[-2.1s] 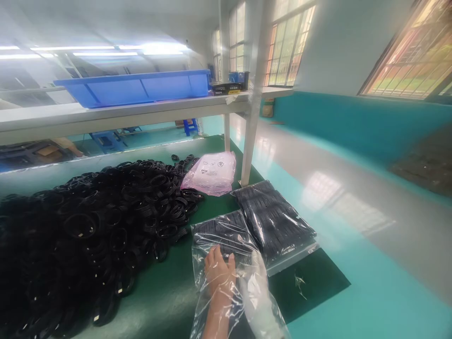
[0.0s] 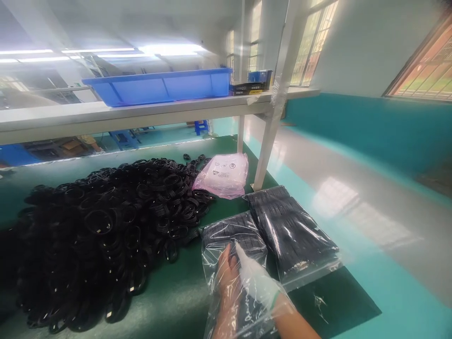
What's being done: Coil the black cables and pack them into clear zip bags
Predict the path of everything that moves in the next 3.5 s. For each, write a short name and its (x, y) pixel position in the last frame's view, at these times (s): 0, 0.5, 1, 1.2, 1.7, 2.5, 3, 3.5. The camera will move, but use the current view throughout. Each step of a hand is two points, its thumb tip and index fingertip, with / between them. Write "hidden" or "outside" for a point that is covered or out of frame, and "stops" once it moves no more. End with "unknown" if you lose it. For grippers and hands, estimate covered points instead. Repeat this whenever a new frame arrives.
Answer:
clear zip bag: (239, 278) (243, 278) (241, 274) (241, 275) (240, 271) (241, 268) stops
left hand: (232, 256)/(229, 245) (238, 254)/(233, 244) (235, 251)/(232, 242) (234, 252)/(231, 243) (235, 248)/(233, 241) stops

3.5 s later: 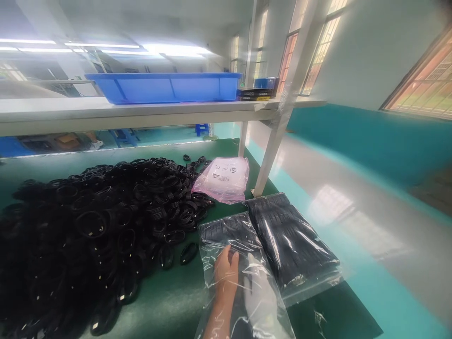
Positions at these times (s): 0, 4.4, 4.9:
clear zip bag: (239, 278) (208, 313) (208, 313)
left hand: (234, 253)/(230, 245) (144, 286)/(159, 279) outside/(94, 318)

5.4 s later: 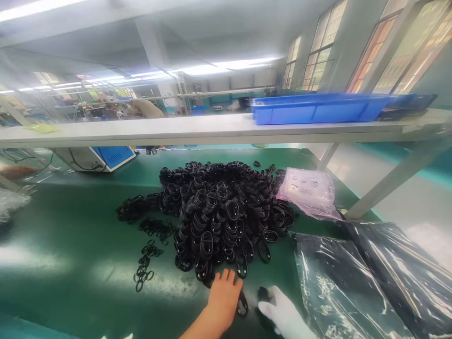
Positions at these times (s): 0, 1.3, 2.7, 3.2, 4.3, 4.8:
stack of coiled black cables: (266, 306) (262, 309) (261, 308) (258, 308) (254, 307) (253, 309)
left hand: (235, 312)/(241, 285) (264, 336)/(258, 289) (256, 299)/(252, 307) (200, 256)/(208, 257) (249, 304)/(244, 309) (205, 272)/(201, 267)
right hand: (265, 306)/(262, 300) (266, 308)/(265, 289) (263, 308)/(266, 290) (259, 313)/(262, 297) (254, 312)/(263, 295) (252, 314)/(261, 298)

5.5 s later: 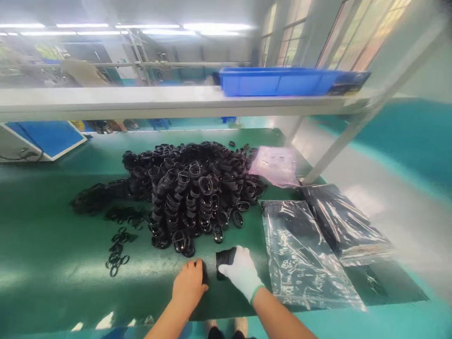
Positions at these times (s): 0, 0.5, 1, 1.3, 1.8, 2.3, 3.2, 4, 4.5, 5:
clear zip bag: (302, 252) (302, 252) (302, 252) (302, 252) (302, 252) (302, 252) (299, 244) (304, 240) hidden hidden
stack of coiled black cables: (227, 262) (222, 264) (223, 263) (223, 263) (221, 263) (221, 257) outside (317, 280) (291, 239) (284, 233)
left hand: (200, 288)/(202, 263) (211, 283)/(215, 254) (212, 285)/(215, 254) (213, 286)/(216, 255) (212, 282)/(216, 255) (208, 275)/(215, 253) (298, 294)/(305, 286) (306, 275)/(307, 274) unknown
right hand: (225, 268)/(235, 254) (227, 268)/(238, 252) (222, 268)/(244, 246) (222, 268)/(244, 248) (216, 273)/(241, 250) (216, 265)/(240, 248) outside/(347, 316) (321, 301)/(318, 258) (293, 252)/(299, 224) (282, 241)/(299, 226)

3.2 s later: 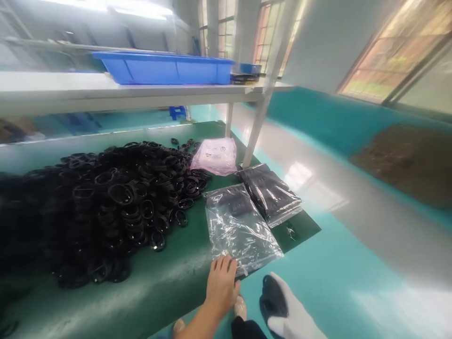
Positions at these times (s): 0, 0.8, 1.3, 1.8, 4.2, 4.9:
stack of coiled black cables: (273, 299) (244, 258) (224, 230) (221, 226) (215, 229) (222, 221)
left hand: (234, 276)/(239, 266) (233, 258)/(235, 255) unknown
right hand: (270, 317)/(270, 275) (249, 273)/(248, 236) (227, 239)/(232, 212) (220, 232)/(233, 213) (211, 234)/(228, 218) (228, 221)/(224, 220)

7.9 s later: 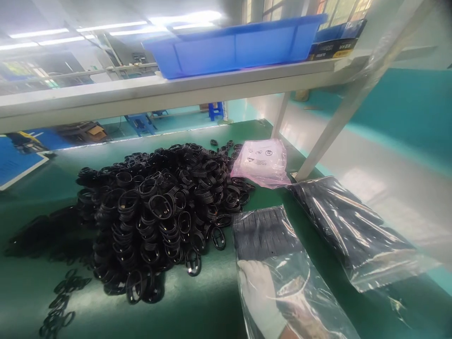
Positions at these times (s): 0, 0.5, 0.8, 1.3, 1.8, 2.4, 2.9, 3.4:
right hand: (246, 272)/(238, 268) (253, 272)/(248, 270) unknown

